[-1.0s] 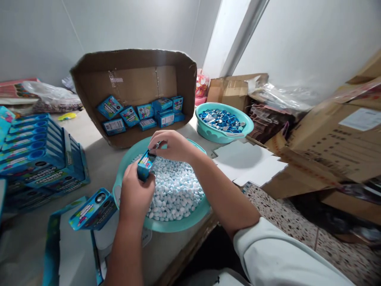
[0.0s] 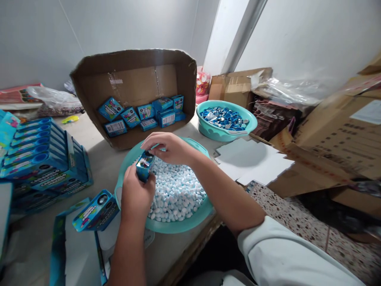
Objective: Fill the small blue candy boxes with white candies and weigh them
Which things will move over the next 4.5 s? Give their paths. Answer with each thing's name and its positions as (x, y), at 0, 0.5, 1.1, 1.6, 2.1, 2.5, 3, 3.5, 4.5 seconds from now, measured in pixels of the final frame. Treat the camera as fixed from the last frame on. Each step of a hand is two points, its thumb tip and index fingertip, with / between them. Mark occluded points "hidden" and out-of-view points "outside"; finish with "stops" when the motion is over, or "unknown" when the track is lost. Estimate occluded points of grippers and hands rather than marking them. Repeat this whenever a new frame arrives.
handful of white candies: hidden hidden (156, 158) (154, 135) (145, 141) (147, 151) (149, 152) (151, 152) hidden
right hand: (154, 150)/(142, 152) (160, 174)/(158, 159) (157, 166)/(157, 161) (141, 135)/(147, 134) (133, 144)/(138, 140) (139, 141)/(139, 135) (141, 143)/(137, 138) (143, 135)/(139, 138) (143, 154)/(146, 152)

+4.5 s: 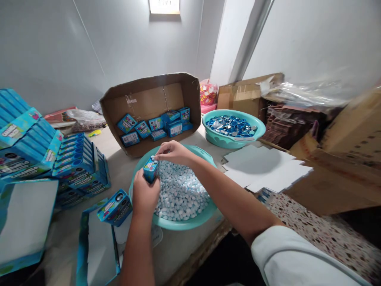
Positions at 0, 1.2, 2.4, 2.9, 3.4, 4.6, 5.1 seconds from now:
small blue candy box: (151, 169) (152, 169) (157, 160) (160, 155) (136, 164) (119, 209) (119, 209)
small blue candy box: (115, 208) (115, 208) (115, 208) (114, 210) (91, 206) (162, 158) (153, 164)
left hand: (156, 176)/(152, 173) (156, 176)/(152, 170) (83, 196)/(75, 189) (117, 217)/(108, 199) (99, 207)/(83, 200) (167, 164)/(154, 155) (157, 163)/(145, 155)
right hand: (152, 160)/(155, 158) (150, 152)/(150, 155) (152, 167)/(147, 146) (156, 160)/(153, 143) (126, 174)/(133, 149) (161, 127)/(162, 148) (145, 146)/(152, 155)

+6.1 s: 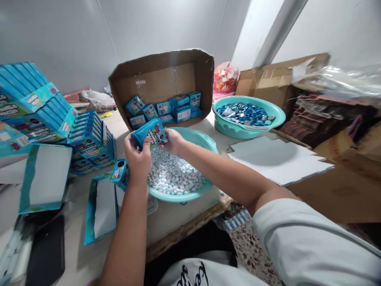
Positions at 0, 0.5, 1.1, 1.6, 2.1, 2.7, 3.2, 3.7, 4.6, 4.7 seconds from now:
left hand: (149, 136)/(138, 134) (147, 136)/(134, 134) (150, 136)/(136, 132) (150, 136)/(138, 128) (149, 137)/(134, 126) (148, 136)/(138, 130) (140, 135)/(130, 135) (136, 135)/(124, 136) (113, 172)/(106, 164) (124, 175)/(112, 161)
right hand: (161, 131)/(158, 132) (160, 126)/(161, 132) (164, 121)/(154, 130) (158, 133)/(151, 135) (156, 135)/(151, 136) (157, 137)/(150, 136) (160, 130)/(159, 134) (147, 129)/(147, 130) (145, 132)/(148, 122) (146, 131)/(148, 122)

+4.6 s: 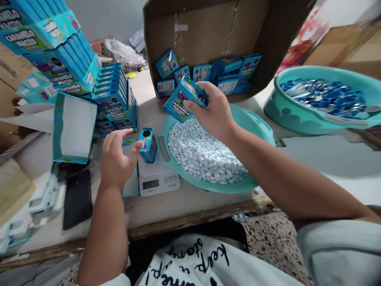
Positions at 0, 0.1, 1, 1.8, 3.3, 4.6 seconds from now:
small blue candy box: (148, 145) (148, 145) (94, 140) (98, 141) (101, 141) (102, 140)
small blue candy box: (185, 99) (185, 98) (140, 152) stops
left hand: (141, 142)/(132, 131) (151, 147)/(138, 129) (94, 136)/(78, 130) (76, 138)/(73, 134) (86, 138)/(77, 134) (89, 138)/(80, 133)
right hand: (185, 98)/(188, 86) (186, 97)/(188, 85) (144, 153)/(133, 136) (180, 148)/(174, 137) (185, 134)/(184, 137) (180, 134)/(181, 134)

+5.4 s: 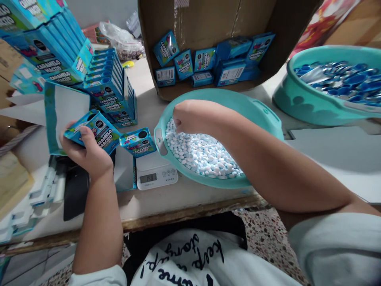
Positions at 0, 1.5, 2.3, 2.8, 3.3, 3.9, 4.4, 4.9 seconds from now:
small blue candy box: (95, 133) (115, 153) (116, 155) stops
left hand: (82, 130)/(74, 125) (117, 148)/(108, 135) (138, 143)/(132, 135) (93, 131)/(99, 119) (93, 129)/(103, 121) (94, 129)/(102, 123) (98, 130)/(105, 124) (100, 129)/(106, 124)
right hand: (183, 128)/(184, 126) (175, 118)/(172, 121) (139, 128)/(131, 131) (179, 135)/(177, 132) (179, 133)/(180, 135) (177, 122)/(178, 124) (144, 132)/(141, 133) (175, 130)/(176, 128)

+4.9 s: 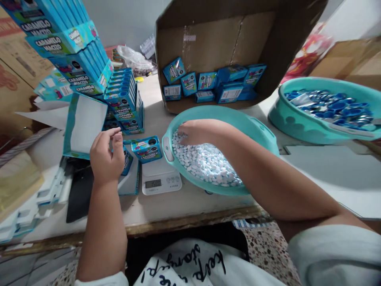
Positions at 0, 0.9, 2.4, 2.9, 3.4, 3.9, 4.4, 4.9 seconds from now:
small blue candy box: (127, 161) (127, 161) (127, 161) (127, 161) (127, 161) (127, 161) (127, 161) (121, 149)
left hand: (118, 134)/(121, 131) (122, 134)/(124, 132) (124, 134)/(126, 133) (125, 134)/(126, 133) (125, 134)/(126, 133) (128, 136)/(129, 135) (128, 138)/(127, 135) (124, 147)/(115, 133)

